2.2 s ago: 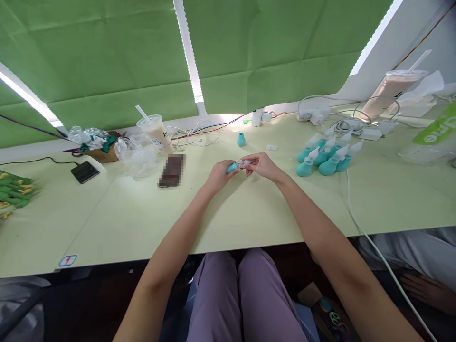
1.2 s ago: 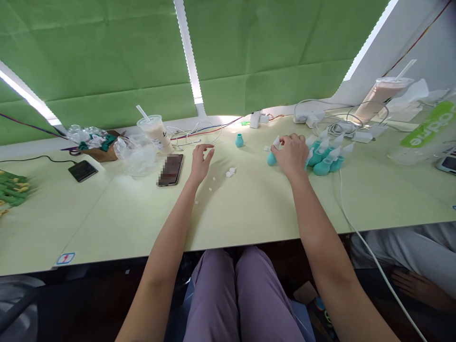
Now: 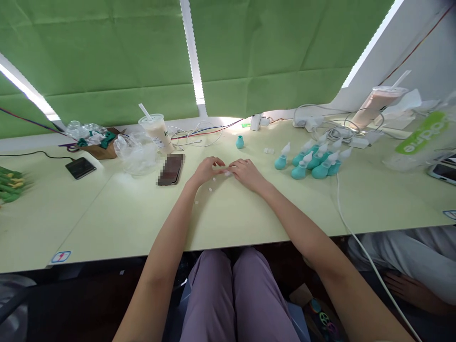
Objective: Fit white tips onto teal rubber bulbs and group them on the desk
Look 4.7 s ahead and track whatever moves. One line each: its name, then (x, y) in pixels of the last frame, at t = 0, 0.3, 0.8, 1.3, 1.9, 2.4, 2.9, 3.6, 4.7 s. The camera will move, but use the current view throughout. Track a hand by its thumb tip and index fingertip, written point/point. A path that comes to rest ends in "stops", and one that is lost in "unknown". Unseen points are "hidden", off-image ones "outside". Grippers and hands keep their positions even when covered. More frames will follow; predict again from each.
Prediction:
clear plastic bag: (137, 153) (137, 153) (137, 153) (137, 153) (138, 150) (134, 164) (141, 160) hidden (136, 166)
white round tip base: (229, 172) (234, 170) (242, 167) stops
left hand: (226, 170)/(224, 167) (229, 173)/(227, 172) (222, 171)/(225, 167) (171, 154)/(171, 150) (156, 163)/(157, 165) (136, 163)/(136, 162) (141, 169)/(143, 164) unknown
right hand: (235, 172)/(227, 172) (235, 171)/(230, 172) (245, 168)/(238, 165) (243, 170)/(239, 169) stops

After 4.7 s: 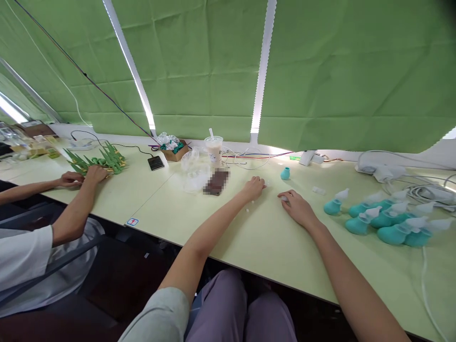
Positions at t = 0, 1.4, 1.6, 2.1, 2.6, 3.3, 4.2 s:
clear plastic bag: (196, 170) (199, 170) (200, 168) (200, 166) (201, 162) (205, 162) (204, 165)
white round tip base: (284, 199) (284, 197) (284, 197) (286, 197) (285, 195) (287, 196) (271, 192)
left hand: (266, 186)/(266, 188) (198, 171)/(200, 170) (205, 171)/(204, 165) (195, 184)/(192, 183) (202, 169)/(198, 165) (210, 170)/(206, 159) (270, 194)/(271, 193)
right hand: (285, 201)/(280, 198) (286, 199)/(280, 196) (285, 199)/(280, 196) (286, 198)/(280, 194) (286, 197)/(280, 193) (288, 198)/(282, 196) (274, 191)/(275, 182)

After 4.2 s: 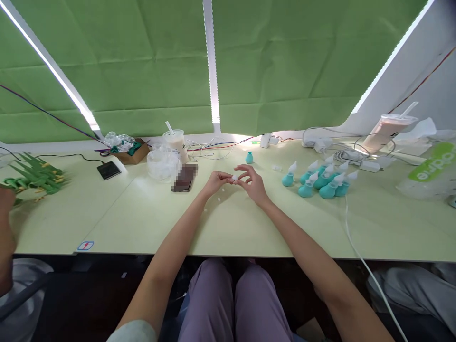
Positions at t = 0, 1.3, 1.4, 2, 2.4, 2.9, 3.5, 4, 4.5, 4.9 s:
white round tip base: (234, 179) (220, 167) (219, 167) (235, 179) (236, 178) (236, 177) (238, 176) (239, 176) (241, 179) (242, 182)
left hand: (235, 181)/(236, 180) (222, 169)/(225, 173) (219, 168)/(223, 173) (233, 180)/(236, 183) (237, 180)/(239, 181) (238, 177)/(241, 179) (239, 176)/(243, 179) (239, 177)/(243, 179) (239, 179)/(244, 181) (240, 183)/(245, 185)
right hand: (236, 178)/(237, 169) (238, 187)/(237, 188) (238, 187)/(237, 188) (239, 175)/(238, 174) (239, 175)/(238, 175) (239, 175)/(239, 176) (240, 174)/(241, 175) (241, 176)/(242, 175) (243, 179)/(244, 178) (244, 184)/(245, 183)

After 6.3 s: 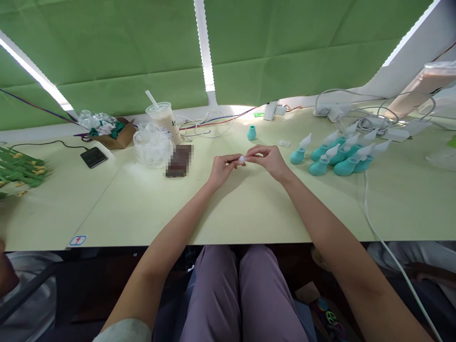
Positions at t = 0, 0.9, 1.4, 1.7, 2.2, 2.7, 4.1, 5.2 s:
white round tip base: (242, 160) (243, 163) (242, 164) (245, 163) (242, 159) (203, 141) (227, 159) (237, 155)
left hand: (242, 160)/(246, 158) (242, 163)/(247, 162) (236, 164)/(245, 162) (235, 165)/(246, 162) (237, 159)/(243, 157) (201, 140)/(207, 143) (227, 157)/(228, 152) (239, 157)/(237, 153)
right hand: (245, 159)/(246, 158) (246, 162)/(247, 160) (243, 164)/(246, 162) (248, 163)/(243, 155) (243, 158)/(238, 155) (219, 187)/(216, 184) (276, 147)/(274, 139) (341, 175)/(337, 168)

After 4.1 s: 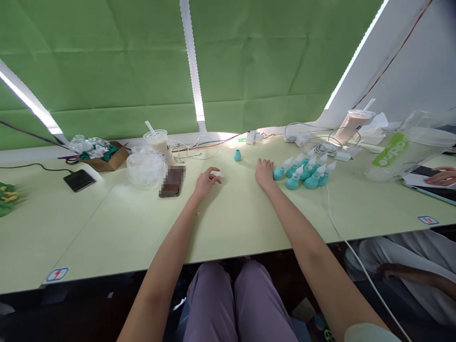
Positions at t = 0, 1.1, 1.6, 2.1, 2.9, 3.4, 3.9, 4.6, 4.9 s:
white round tip base: (219, 179) (229, 175) stops
small translucent cap piece: hidden hidden hidden (266, 183) (234, 178) stops
left hand: (220, 177)/(220, 172) (231, 177)/(228, 173) (231, 179)/(230, 175) (233, 180)/(231, 175) (234, 181)/(231, 175) (235, 177)/(230, 174) stops
right hand: (260, 167)/(257, 161) (310, 189)/(307, 184) (300, 189)/(299, 190) (267, 185)/(265, 185) (236, 177)/(234, 178) (234, 178)/(232, 177) (234, 177)/(230, 172) stops

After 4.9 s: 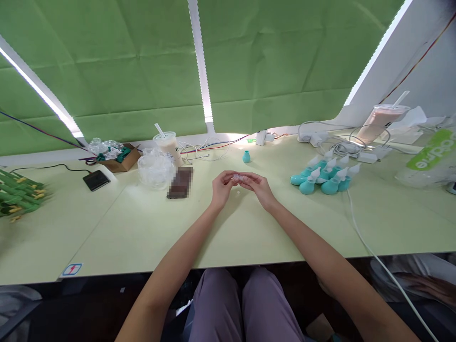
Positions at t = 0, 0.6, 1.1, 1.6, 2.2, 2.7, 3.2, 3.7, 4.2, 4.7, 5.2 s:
white round tip base: (236, 178) (240, 178) (251, 168) (252, 169) (257, 168) (263, 167) (265, 168) (264, 167) (257, 166) (251, 170) (245, 177)
white pointed nozzle tip: hidden hidden hidden (217, 182) (217, 182) (217, 182) (217, 182) (217, 182) (217, 182) (217, 182) (234, 183)
left hand: (239, 178)/(238, 175) (239, 179)/(235, 159) (239, 195)/(240, 194) (245, 198)/(244, 196) (215, 197)/(215, 198) (201, 218)/(201, 218) (212, 226)/(214, 218) (201, 214)/(205, 213) (159, 176)/(160, 176) (185, 169)/(184, 164) (233, 184)/(235, 180)
right hand: (244, 177)/(239, 174) (243, 178)/(241, 173) (257, 170)/(255, 166) (256, 170)/(255, 166) (262, 168)/(262, 164) (265, 167)/(266, 164) (267, 167)/(269, 165) (265, 168)/(267, 166) (260, 166)/(260, 165) (254, 169)/(255, 170) (247, 176)/(247, 175)

